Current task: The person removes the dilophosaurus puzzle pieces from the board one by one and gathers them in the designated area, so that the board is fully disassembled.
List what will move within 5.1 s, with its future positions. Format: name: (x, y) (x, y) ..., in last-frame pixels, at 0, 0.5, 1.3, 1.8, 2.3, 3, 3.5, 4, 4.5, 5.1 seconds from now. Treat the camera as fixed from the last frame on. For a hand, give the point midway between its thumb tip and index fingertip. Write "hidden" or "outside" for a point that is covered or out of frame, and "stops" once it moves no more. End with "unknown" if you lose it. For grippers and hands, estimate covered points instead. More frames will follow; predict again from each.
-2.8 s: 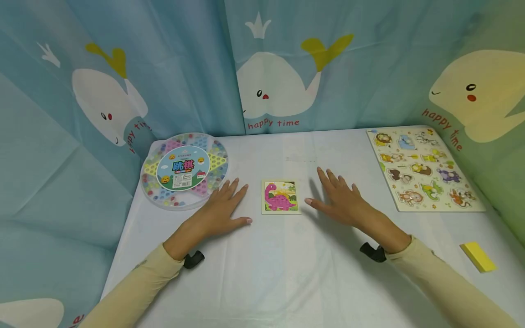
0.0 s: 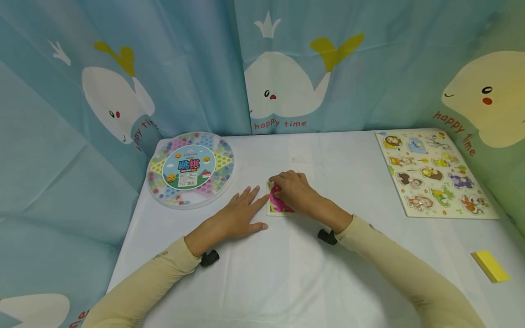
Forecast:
pink dinosaur head puzzle piece: (275, 189) (275, 188) (274, 188) (274, 188) (286, 178) (329, 181) stops
right hand: (283, 189) (281, 191) (282, 191) (283, 189) (297, 175) (342, 178) (339, 178) (329, 173) (298, 188) (293, 191)

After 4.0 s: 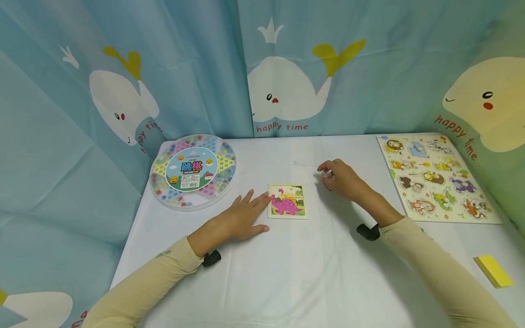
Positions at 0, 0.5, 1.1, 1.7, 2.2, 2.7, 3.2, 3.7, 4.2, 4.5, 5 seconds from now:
white puzzle piece with pink tab: (287, 190) (287, 190) (284, 191) (285, 190) (286, 190) (287, 190) (288, 190) (287, 189) (285, 186) (301, 175) (351, 182)
right hand: (330, 176) (299, 190) (295, 193) (296, 191) (294, 191) (294, 192) (295, 192) (294, 191) (297, 184) (317, 174) (364, 177)

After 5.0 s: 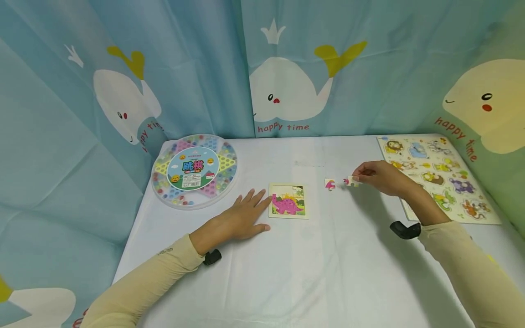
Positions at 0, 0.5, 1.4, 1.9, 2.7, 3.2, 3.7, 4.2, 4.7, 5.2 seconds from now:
green and white corner puzzle piece: (299, 190) (299, 190) (299, 190) (299, 190) (298, 190) (297, 190) (297, 189) (302, 183) (361, 169) (373, 187)
right hand: (364, 177) (366, 182) (325, 179) (305, 192) (305, 192) (305, 193) (306, 191) (314, 182) (371, 170) (387, 184)

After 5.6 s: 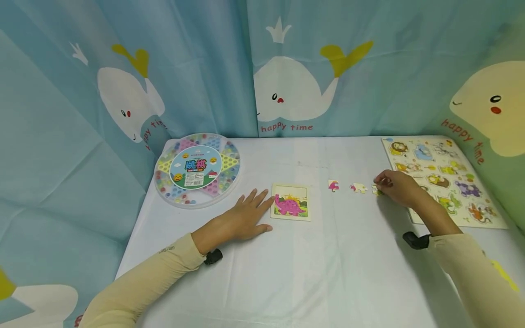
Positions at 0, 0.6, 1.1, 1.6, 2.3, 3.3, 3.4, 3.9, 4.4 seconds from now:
pink and green puzzle piece: (281, 201) (281, 201) (279, 199) (280, 199) (281, 198) (282, 197) (282, 197) (311, 178) (337, 196)
right hand: (388, 185) (333, 176) (292, 198) (291, 201) (291, 200) (293, 196) (294, 196) (325, 179) (351, 194)

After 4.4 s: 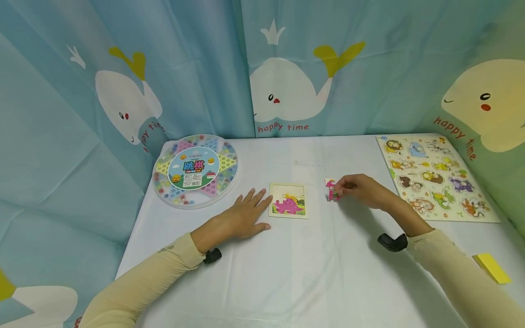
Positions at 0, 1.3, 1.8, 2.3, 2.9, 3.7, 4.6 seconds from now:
pink and yellow puzzle piece: (289, 200) (289, 200) (288, 199) (288, 198) (288, 197) (320, 180) (357, 200)
right hand: (347, 192) (311, 191) (297, 198) (296, 199) (296, 199) (331, 176) (368, 195)

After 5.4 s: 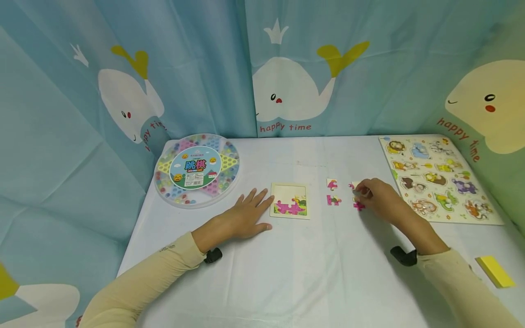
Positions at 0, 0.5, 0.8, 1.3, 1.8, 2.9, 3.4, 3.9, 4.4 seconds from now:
yellow, green and pink puzzle piece: (301, 200) (301, 200) (301, 200) (301, 199) (300, 198) (311, 187) (364, 183) (378, 204) (377, 204)
right hand: (366, 195) (330, 192) (312, 200) (310, 202) (309, 202) (325, 187) (378, 182) (394, 202) (390, 203)

